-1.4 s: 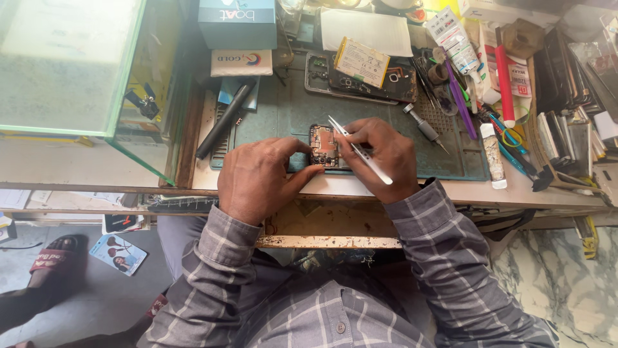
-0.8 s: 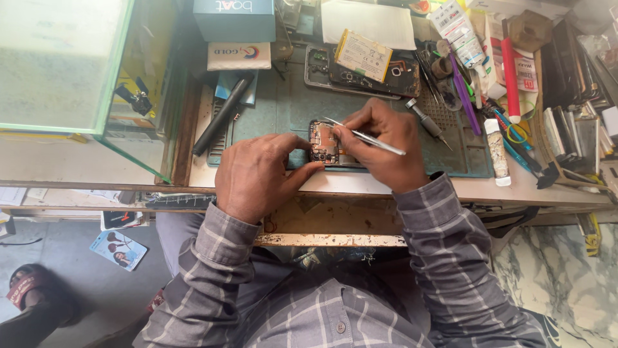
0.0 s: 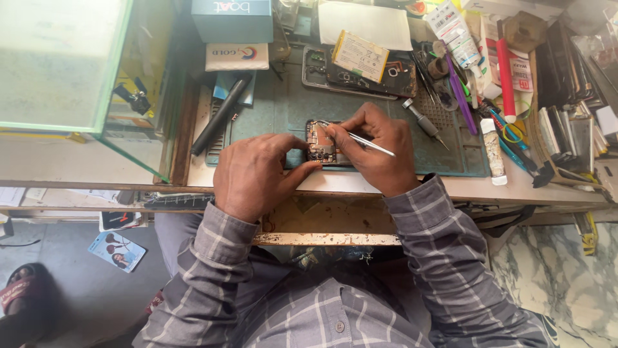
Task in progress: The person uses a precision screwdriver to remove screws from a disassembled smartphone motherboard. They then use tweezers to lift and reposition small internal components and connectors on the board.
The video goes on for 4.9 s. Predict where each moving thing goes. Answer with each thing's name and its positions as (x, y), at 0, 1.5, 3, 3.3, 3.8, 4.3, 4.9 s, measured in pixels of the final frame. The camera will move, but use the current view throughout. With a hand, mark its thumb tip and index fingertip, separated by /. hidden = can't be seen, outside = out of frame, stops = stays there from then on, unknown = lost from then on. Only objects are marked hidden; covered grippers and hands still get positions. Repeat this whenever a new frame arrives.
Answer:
silver metal tweezers: (359, 138) (389, 141) (361, 197) (362, 195) (397, 179) (372, 163) (378, 149)
right hand: (332, 129)/(342, 131) (363, 138)/(365, 134) (342, 181)/(350, 177) (343, 181)/(353, 173) (375, 161)/(381, 153) (348, 150)/(351, 142) (351, 143)/(353, 137)

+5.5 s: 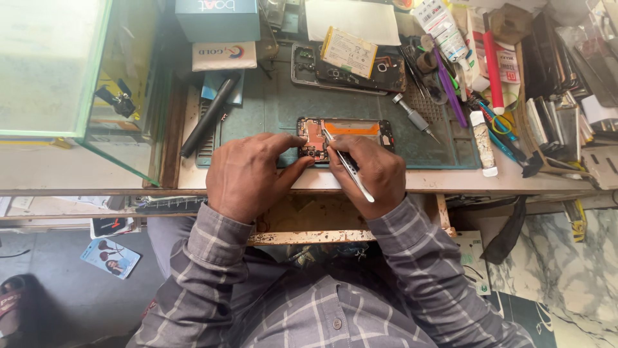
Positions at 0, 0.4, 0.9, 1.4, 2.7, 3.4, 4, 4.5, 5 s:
silver metal tweezers: (349, 167) (359, 159) (370, 152) (364, 149) (362, 151) (359, 156) stops
right hand: (330, 152)/(335, 142) (337, 143)/(344, 136) (348, 138)/(344, 125) (344, 143)/(333, 134) (326, 165)/(336, 141) stops

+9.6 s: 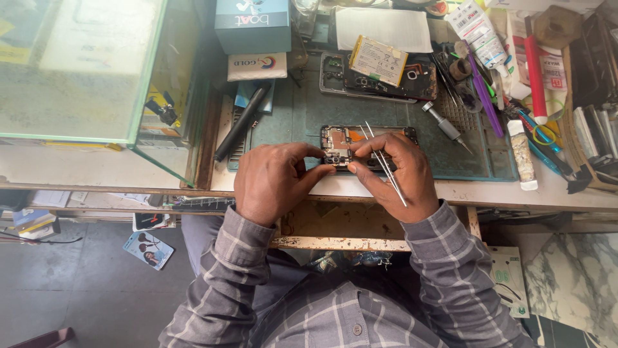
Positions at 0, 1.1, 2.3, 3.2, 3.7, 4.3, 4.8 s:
silver metal tweezers: (385, 165) (381, 154) (380, 155) (379, 155) stops
right hand: (351, 167)/(363, 155) (370, 155)/(364, 134) (360, 155)/(362, 137) (358, 156)/(360, 137) (357, 157)/(360, 138) (357, 156)/(359, 137) (353, 159)/(354, 140)

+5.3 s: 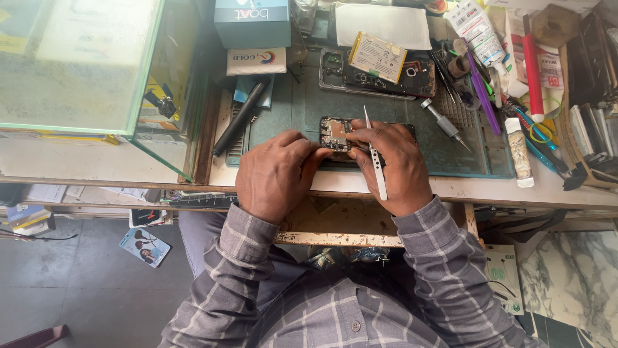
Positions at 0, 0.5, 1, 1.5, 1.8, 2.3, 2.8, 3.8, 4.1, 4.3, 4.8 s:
silver metal tweezers: (375, 154) (376, 154) (381, 152) (432, 140) (404, 106) (392, 120) (382, 124) (377, 138) (388, 132) (386, 136) (380, 139)
opened smartphone with motherboard and orange flex cables: (366, 141) (366, 141) (366, 141) (367, 145) (369, 145) (366, 143) (364, 142) (353, 173) (356, 177) (357, 175) (354, 172)
left hand: (327, 151)/(315, 150) (330, 156)/(315, 150) (327, 158)/(319, 138) (328, 159)/(320, 136) (325, 156)/(324, 142) (318, 151)/(318, 141) (317, 147)/(319, 136) (341, 151)/(317, 130) (339, 150)/(318, 139) (334, 147)/(315, 143) (332, 142)/(310, 124)
right hand: (352, 154)/(351, 134) (353, 155)/(355, 135) (356, 151)/(362, 132) (405, 117)/(388, 99) (378, 106)/(384, 94) (370, 118)/(371, 112) (357, 171)/(363, 130) (342, 185)/(366, 139) (371, 148)/(374, 134) (374, 148)/(373, 138) (370, 153)/(367, 140)

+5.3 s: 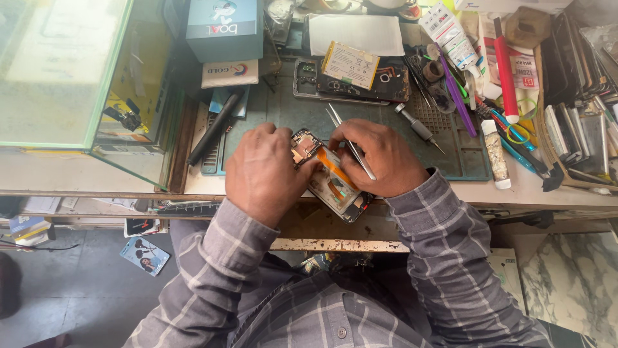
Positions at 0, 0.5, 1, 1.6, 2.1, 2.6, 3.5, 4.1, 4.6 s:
silver metal tweezers: (351, 143) (351, 142) (354, 135) (339, 89) (328, 105) (346, 96) (322, 121) (349, 91) (330, 101)
left hand: (313, 163)/(285, 150) (301, 153)/(294, 150) (301, 163)/(280, 136) (300, 162)/(282, 138) stops
right hand: (342, 153)/(337, 139) (337, 157)/(337, 141) (341, 136)/(334, 130) (319, 101)/(320, 100) (313, 110)/(320, 104) (320, 108)/(326, 104) (307, 125)/(312, 120) (325, 103)/(331, 102) (309, 114)/(320, 104)

